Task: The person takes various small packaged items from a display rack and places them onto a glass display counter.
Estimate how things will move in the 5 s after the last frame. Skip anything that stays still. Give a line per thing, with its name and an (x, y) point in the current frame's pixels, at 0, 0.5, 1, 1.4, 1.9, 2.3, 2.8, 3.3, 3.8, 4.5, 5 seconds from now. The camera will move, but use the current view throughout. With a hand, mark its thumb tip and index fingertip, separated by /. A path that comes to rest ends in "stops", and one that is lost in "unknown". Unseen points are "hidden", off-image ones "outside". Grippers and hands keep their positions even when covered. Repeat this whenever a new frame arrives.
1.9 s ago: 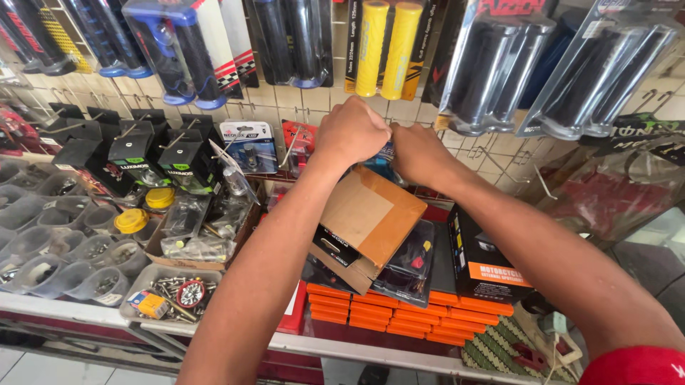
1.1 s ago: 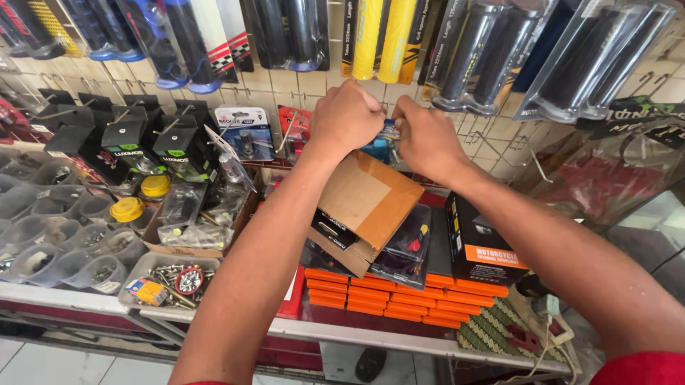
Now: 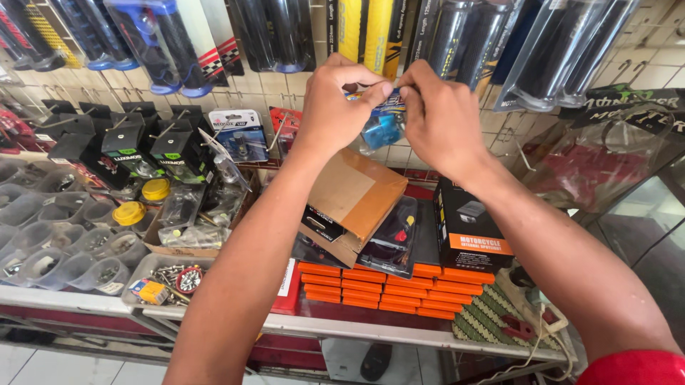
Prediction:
blue part in clear Speed packet: (382, 123) (396, 133) (410, 187) (465, 235) (446, 254) (447, 254) (470, 221) (475, 207) (474, 211) (467, 213) (467, 213)
white wire display hook: (394, 83) (421, 91) (400, 67) (375, 147) (343, 143) (338, 151) (347, 158) (336, 164) (356, 145) (391, 124) (375, 120)
left hand: (389, 88)/(385, 79) (411, 90)/(408, 101) (382, 103)/(398, 108) (361, 190)/(372, 175) (356, 195)/(341, 165) (352, 191)/(332, 161) (342, 194)/(327, 164) (333, 176)/(315, 177) (347, 146)/(343, 149) (383, 108)/(384, 112) (366, 111)/(366, 125)
right hand: (407, 87)/(407, 86) (436, 94)/(437, 99) (454, 150)/(450, 151) (505, 196)/(502, 194) (474, 212)/(468, 210) (471, 215)/(465, 212) (498, 189)/(493, 189) (499, 178)/(496, 177) (493, 189)/(492, 188) (392, 134)/(414, 121) (385, 125)/(382, 126)

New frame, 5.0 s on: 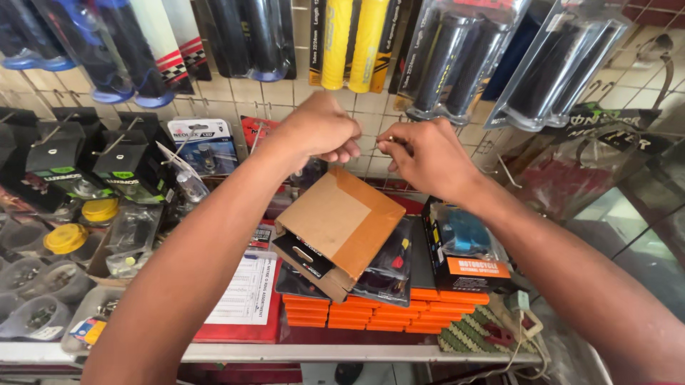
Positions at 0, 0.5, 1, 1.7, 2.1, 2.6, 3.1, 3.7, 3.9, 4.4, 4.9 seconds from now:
blue part in clear Speed packet: (468, 232) (468, 232) (468, 232) (468, 232) (468, 232) (468, 232) (468, 232) (470, 228) (481, 223) (397, 306) outside
white wire display hook: (370, 137) (384, 134) (385, 137) (364, 121) (360, 128) (357, 131) (359, 134) (359, 134) (359, 134) hidden hidden
left hand: (359, 127)/(359, 142) (368, 154)/(348, 136) (355, 133)/(367, 124) (347, 139)/(345, 126) (350, 143)/(346, 133) (332, 146)/(344, 130) (373, 202)/(386, 155) (489, 263)/(472, 220) (485, 251)/(477, 225) (420, 342)/(383, 303) outside
right hand: (384, 144)/(379, 144) (409, 102)/(406, 108) (412, 150)/(399, 140) (375, 115)/(375, 124) (359, 132)/(360, 141) (380, 151)/(379, 122) (497, 254)/(500, 217) (497, 263)/(500, 240) (503, 267)/(509, 261) (420, 328)/(445, 313) outside

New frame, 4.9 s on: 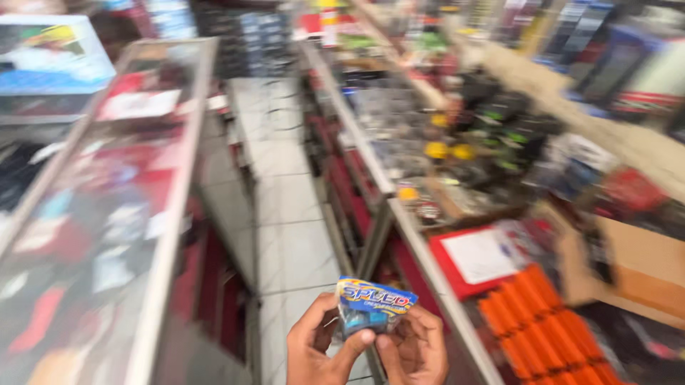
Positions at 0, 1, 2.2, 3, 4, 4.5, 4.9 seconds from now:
blue part in clear Speed packet: (371, 308) outside outside hidden hidden hidden hidden
left hand: (373, 332)/(358, 296) outside outside (259, 301)/(250, 288) (488, 242)/(492, 229) (525, 216)/(532, 210) (563, 199)/(584, 187)
right hand: (381, 333)/(405, 303) outside outside (271, 289)/(264, 277) (490, 249)/(496, 230) (476, 277)/(490, 263) (582, 258)/(595, 250)

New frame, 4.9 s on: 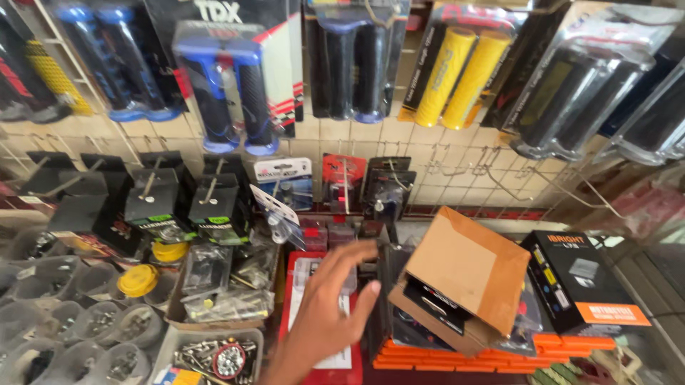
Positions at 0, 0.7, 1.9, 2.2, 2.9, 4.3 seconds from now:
black blister pack with blue-purple part: (386, 190) (388, 196) (389, 201) (389, 202) (398, 201) (380, 208)
left hand: (374, 284)/(372, 254) (390, 224)/(360, 188) (384, 229)/(375, 207) (389, 224)/(379, 203) (392, 217)/(389, 194) (378, 233)/(363, 196)
right hand: (464, 339)/(460, 320) (428, 181)/(409, 151) (420, 170)/(419, 182) (421, 174)/(416, 173) (422, 166)/(423, 175) (433, 224)/(426, 195)

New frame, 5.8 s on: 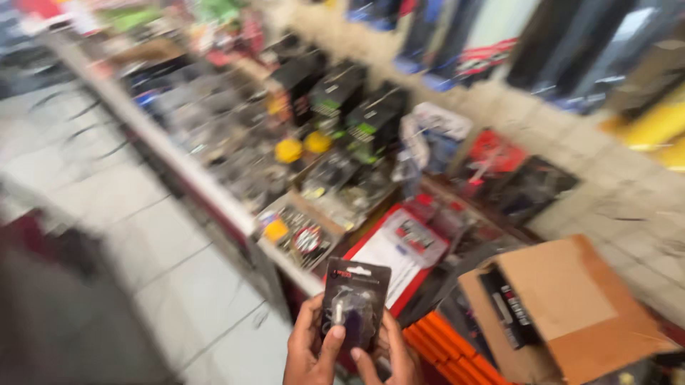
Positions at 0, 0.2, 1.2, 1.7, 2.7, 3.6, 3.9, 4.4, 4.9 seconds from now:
black blister pack with blue-purple part: (354, 304) (318, 336) outside outside hidden hidden hidden hidden hidden
left hand: (341, 325)/(335, 296) (311, 358)/(300, 328) outside outside outside outside outside outside outside
right hand: (357, 351)/(377, 301) (335, 381)/(344, 323) outside outside outside outside outside outside outside

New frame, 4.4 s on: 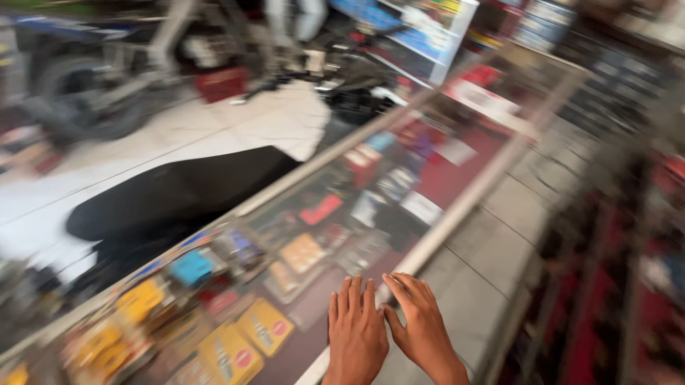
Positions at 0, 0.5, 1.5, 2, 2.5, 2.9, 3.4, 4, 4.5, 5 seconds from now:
left hand: (378, 312)/(367, 282) outside/(555, 356) outside outside outside outside outside outside outside unknown
right hand: (387, 307)/(386, 276) outside/(581, 376) outside outside unknown

